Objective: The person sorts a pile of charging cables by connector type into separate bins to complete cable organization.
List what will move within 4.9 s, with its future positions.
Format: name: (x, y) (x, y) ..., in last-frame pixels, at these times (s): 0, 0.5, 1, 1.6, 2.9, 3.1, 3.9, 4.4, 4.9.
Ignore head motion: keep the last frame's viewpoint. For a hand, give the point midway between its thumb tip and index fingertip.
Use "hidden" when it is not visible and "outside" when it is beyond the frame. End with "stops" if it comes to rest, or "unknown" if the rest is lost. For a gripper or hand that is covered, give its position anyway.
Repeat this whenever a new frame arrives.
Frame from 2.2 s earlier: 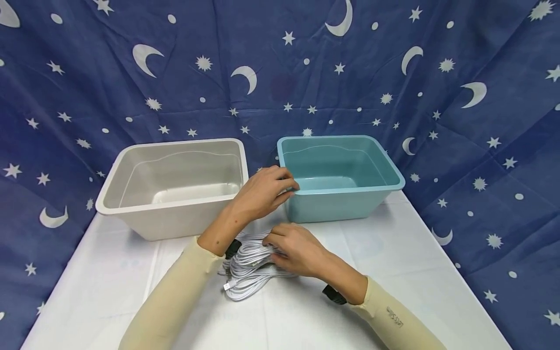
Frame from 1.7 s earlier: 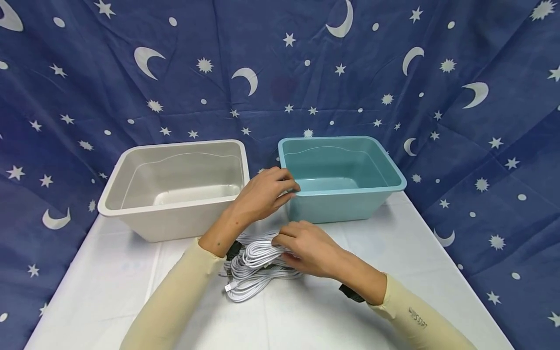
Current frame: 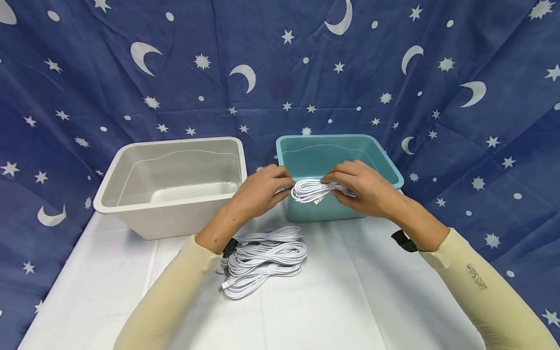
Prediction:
coiled white charging cable: (322, 190) (330, 176) hidden hidden hidden hidden hidden hidden hidden
right hand: (326, 188) (332, 176) (335, 176) (326, 187) (293, 227) (286, 234) (265, 254) (261, 258) (262, 258)

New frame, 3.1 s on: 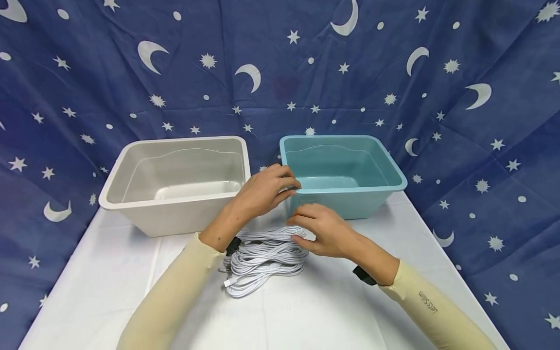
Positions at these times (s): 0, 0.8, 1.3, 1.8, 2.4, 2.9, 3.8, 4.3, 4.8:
coiled white charging cable: (269, 251) (269, 251) (262, 254) (262, 255) (263, 255) (268, 254) (283, 250) (298, 234) (312, 212)
right hand: (289, 233) (268, 253) (264, 257) (264, 257) (266, 257) (272, 254) (288, 246) (302, 231) (318, 210)

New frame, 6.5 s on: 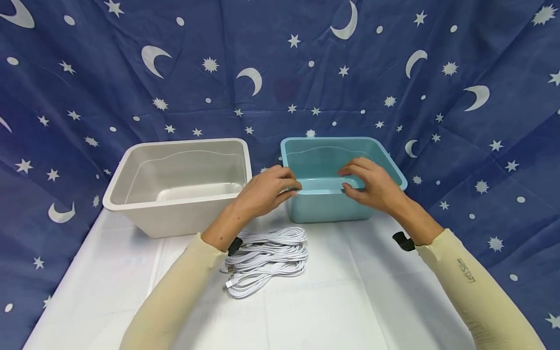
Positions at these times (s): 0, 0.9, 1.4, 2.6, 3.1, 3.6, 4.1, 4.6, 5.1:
right hand: (339, 181) (325, 201) (312, 211) (275, 235) (267, 239) stops

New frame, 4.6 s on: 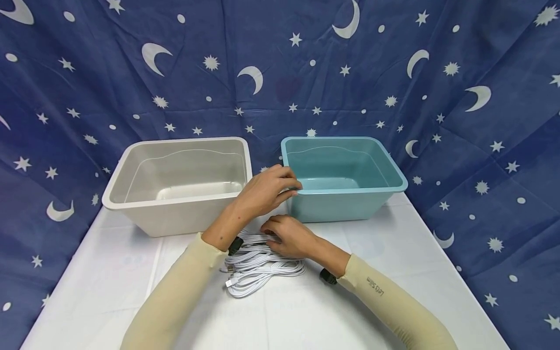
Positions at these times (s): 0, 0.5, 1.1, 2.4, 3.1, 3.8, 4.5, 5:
coiled white charging cable: (268, 243) (268, 242) (275, 236) (300, 217) (317, 196) (329, 179) hidden hidden
right hand: (264, 237) (266, 237) (276, 235) (305, 217) (321, 195) (334, 179) (335, 183) (325, 195)

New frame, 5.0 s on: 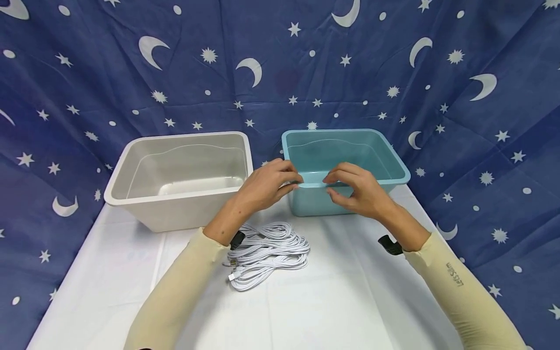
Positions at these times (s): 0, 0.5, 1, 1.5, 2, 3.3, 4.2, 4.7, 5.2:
right hand: (326, 189) (312, 204) (295, 217) (276, 225) (264, 227) (255, 230) (254, 226) (261, 221) (270, 221)

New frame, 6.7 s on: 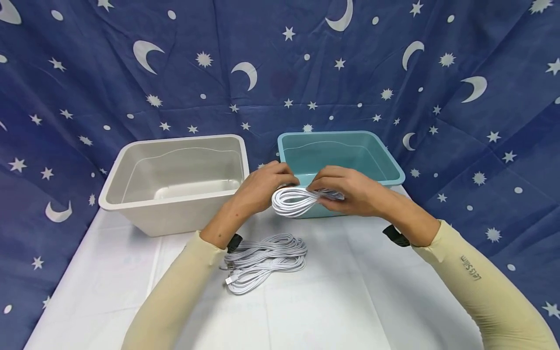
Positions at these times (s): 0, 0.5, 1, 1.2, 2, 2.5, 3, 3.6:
coiled white charging cable: (306, 199) (324, 177) (331, 169) hidden hidden hidden hidden hidden
right hand: (313, 198) (331, 177) (336, 168) (338, 167) (326, 187) (320, 200) (306, 214) (285, 231)

